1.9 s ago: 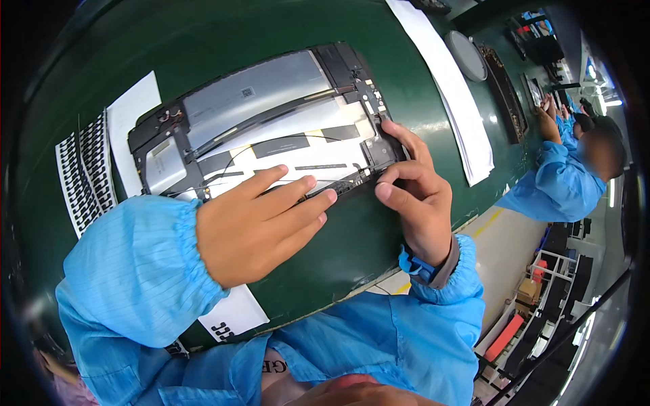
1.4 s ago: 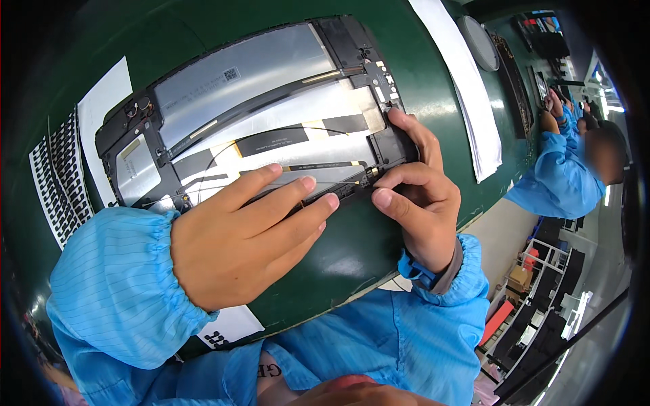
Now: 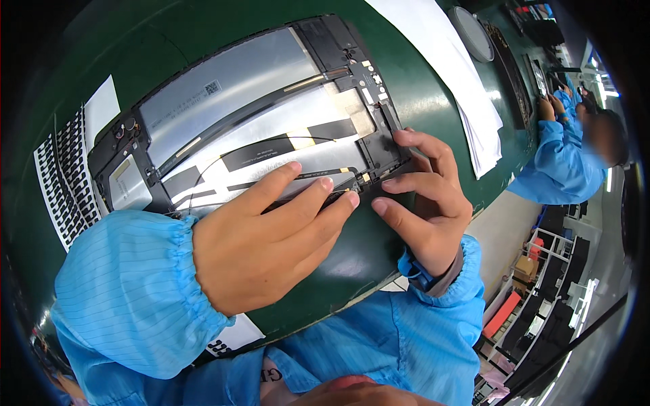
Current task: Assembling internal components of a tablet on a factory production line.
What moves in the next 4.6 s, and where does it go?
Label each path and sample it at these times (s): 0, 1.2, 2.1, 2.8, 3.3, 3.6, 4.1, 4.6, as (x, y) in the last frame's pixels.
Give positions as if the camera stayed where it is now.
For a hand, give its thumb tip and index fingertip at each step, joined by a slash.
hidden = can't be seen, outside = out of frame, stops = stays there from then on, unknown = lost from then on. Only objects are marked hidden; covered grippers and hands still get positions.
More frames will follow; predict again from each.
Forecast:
open tablet chassis: (254, 122) (236, 123) (236, 143) (37, 295) (42, 248) (58, 226) (53, 254) (27, 245)
full sheet of black stickers: (56, 193) (56, 193) (68, 241) (150, 312) stops
left hand: (303, 241)/(322, 222) (288, 245)/(336, 210) (172, 271)/(134, 220) (71, 308)/(43, 229) (67, 291)/(44, 241) (70, 281)/(47, 232) (58, 282)/(48, 237) (35, 268)/(30, 234)
right hand: (377, 203)/(386, 184) (455, 123)/(473, 115) (364, 154)/(392, 83) (295, 206)/(294, 28) (208, 232)/(221, 56) (217, 216)/(226, 79) (207, 246)/(203, 75) (117, 148)/(135, 83)

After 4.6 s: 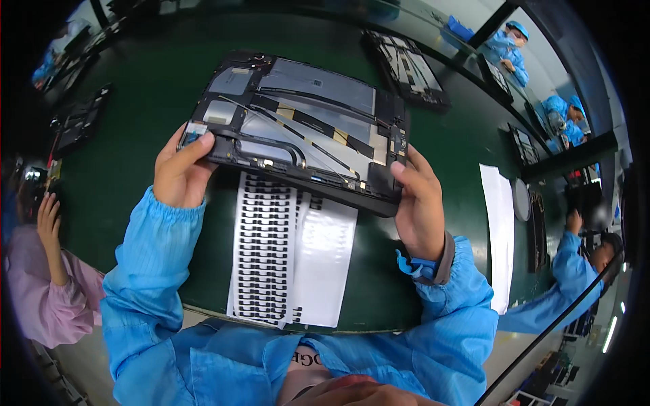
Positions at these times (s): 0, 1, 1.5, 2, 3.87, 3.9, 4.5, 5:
open tablet chassis: (300, 127) (268, 33) (275, 33) (275, 33) hidden hidden hidden hidden
open tablet chassis: (406, 69) (406, 69) (406, 69) (406, 69) (406, 69) (406, 69) (406, 69) (436, 227)
full sheet of black stickers: (264, 249) (264, 249) (298, 210) (293, 218) (332, 215) stops
full sheet of black stickers: (336, 146) (336, 146) (347, 140) (334, 216) (347, 173) stops
nearly empty white sticker sheet: (325, 259) (325, 259) (353, 220) (357, 226) (373, 254) (371, 256) (364, 248) (368, 215)
left hand: (205, 133)/(210, 113) (225, 28)/(233, 30) (308, 221)/(331, 181) (327, 176)/(344, 125) (342, 304)/(362, 296) (342, 304)/(362, 296) (332, 309)/(354, 304) (382, 289)/(406, 282)
right hand: (390, 166)/(389, 142) (360, 180)/(363, 155) (361, 230)/(363, 209) (406, 161)/(410, 149) (413, 335)/(418, 328) (400, 334)/(405, 326) (364, 326)/(369, 322) (448, 277)/(451, 274)

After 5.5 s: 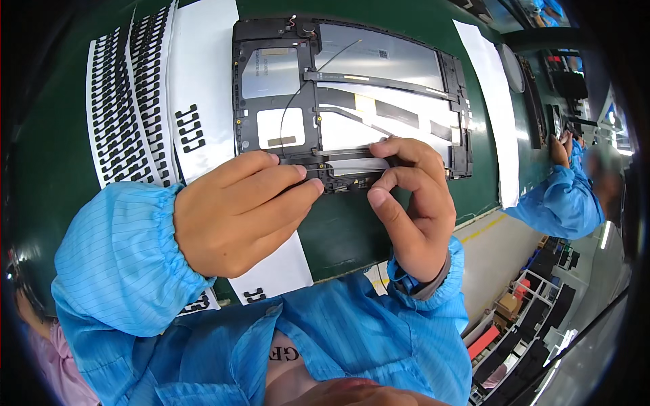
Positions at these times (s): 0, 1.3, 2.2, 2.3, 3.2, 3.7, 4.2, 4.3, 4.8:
open tablet chassis: (350, 104) (353, 103) (364, 111) (364, 111) (364, 111) (370, 105) (373, 103) stops
nearly empty white sticker sheet: (208, 132) (208, 132) (247, 169) (241, 161) (219, 164) (212, 71) stops
left hand: (278, 214)/(297, 198) (306, 214)/(328, 201) (233, 275)/(257, 252) (232, 271)/(256, 249) (222, 291)/(254, 266) (342, 208)/(365, 190) (340, 211)/(374, 192) (352, 216)/(387, 196) (379, 208)/(402, 191)
right hand: (372, 196)/(380, 188) (373, 201)/(379, 182) (279, 286)/(273, 281) (275, 284)/(271, 282) (327, 294)/(336, 285) (432, 187)/(439, 180) (433, 190)/(438, 184) unknown

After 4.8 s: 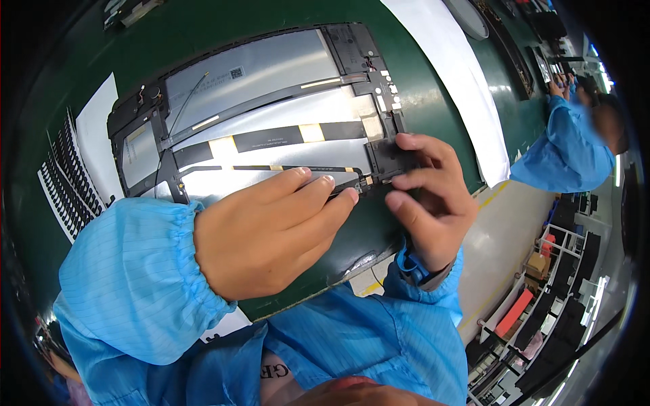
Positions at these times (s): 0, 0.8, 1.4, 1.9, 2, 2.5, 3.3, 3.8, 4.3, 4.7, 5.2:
open tablet chassis: (262, 122) (262, 121) (253, 125) (268, 124) (275, 115) hidden (31, 114) hidden hidden hidden hidden
open tablet chassis on taped tray: hidden hidden (154, 2) (154, 2) (154, 2) (154, 2) (154, 2) (147, 12) outside (321, 75) (272, 97)
full sheet of black stickers: (63, 193) (63, 193) (63, 193) (110, 210) (116, 214) (127, 207) (127, 207) (127, 207) (127, 207) (134, 204) (132, 214)
full sheet of black stickers: (73, 162) (73, 162) (73, 162) (73, 162) (73, 162) (73, 162) (73, 162) (73, 162) (73, 162) (116, 129) (112, 136)
nearly empty white sticker sheet: (100, 152) (100, 152) (100, 152) (100, 152) (100, 152) (100, 152) (193, 163) (209, 162) (209, 162) (209, 162) (198, 182)
left hand: (302, 240)/(326, 214) (300, 241)/(322, 214) (249, 259)/(285, 221) (182, 237)/(145, 177) (183, 241)/(151, 181) (76, 155)/(98, 97) (33, 132)/(26, 133) (89, 55)/(76, 62) (68, 92)/(53, 71) (172, 217)/(173, 186) (161, 215)/(159, 201)
right hand: (385, 201)/(394, 182) (374, 203)/(372, 188) (398, 171)/(407, 153) (386, 71)/(364, 63) (412, 64)/(392, 61) (152, 43)/(159, 26) (195, 181)/(160, 148) outside outside (419, 51)/(405, 49) (265, 276)/(235, 251)

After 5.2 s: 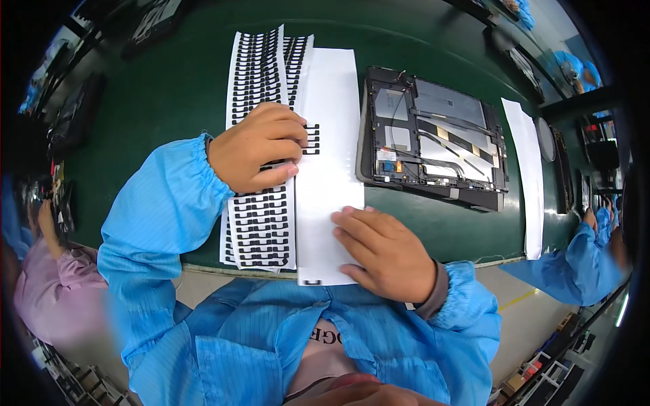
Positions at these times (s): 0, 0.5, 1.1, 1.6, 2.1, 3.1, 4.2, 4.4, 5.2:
full sheet of black stickers: (260, 152) (249, 161) (260, 159) (269, 140) (287, 112) (287, 112) (291, 151) (239, 159) (246, 71)
full sheet of black stickers: (297, 81) (272, 70) stops
nearly empty white sticker sheet: (329, 167) (331, 172) (335, 191) (331, 161) (331, 161) (331, 161) (330, 166) (329, 172) (332, 172)
left hand: (289, 171)/(297, 159) (297, 220)/(315, 185) (294, 212)/(316, 180) (290, 210)/(311, 194) (363, 217)/(371, 206) (393, 212)/(404, 205) (289, 221)/(312, 200) (221, 218)/(244, 218) (307, 258)/(330, 253)
right hand: (349, 268)/(341, 234) (340, 161)/(341, 155) (313, 131)/(321, 130) (484, 216)/(484, 213) (446, 201)/(448, 196) (452, 203)/(457, 194) (357, 295)/(347, 281) (361, 288)/(356, 277) (329, 299)/(328, 290)

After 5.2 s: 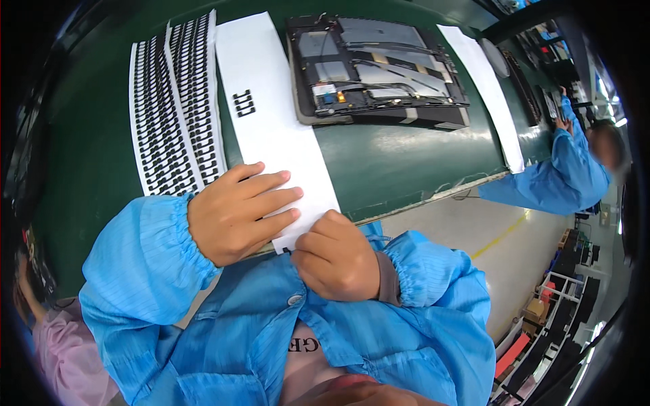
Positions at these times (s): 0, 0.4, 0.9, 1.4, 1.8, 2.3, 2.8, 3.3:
nearly empty white sticker sheet: (272, 132) (256, 129) (255, 125) (245, 46) stops
left hand: (270, 229)/(292, 214) (259, 234)/(282, 215) (273, 227)/(299, 207) (391, 139)/(406, 126) (395, 140)/(404, 129) (409, 141)/(419, 123) (409, 143)/(419, 125) (416, 138)/(427, 123)
right hand: (308, 267)/(302, 257) (294, 270)/(293, 259) (447, 148)/(454, 141) (441, 122)/(445, 118) (440, 123)/(445, 118) (453, 120)/(455, 110) (445, 126)/(448, 113) (448, 129)/(449, 114)

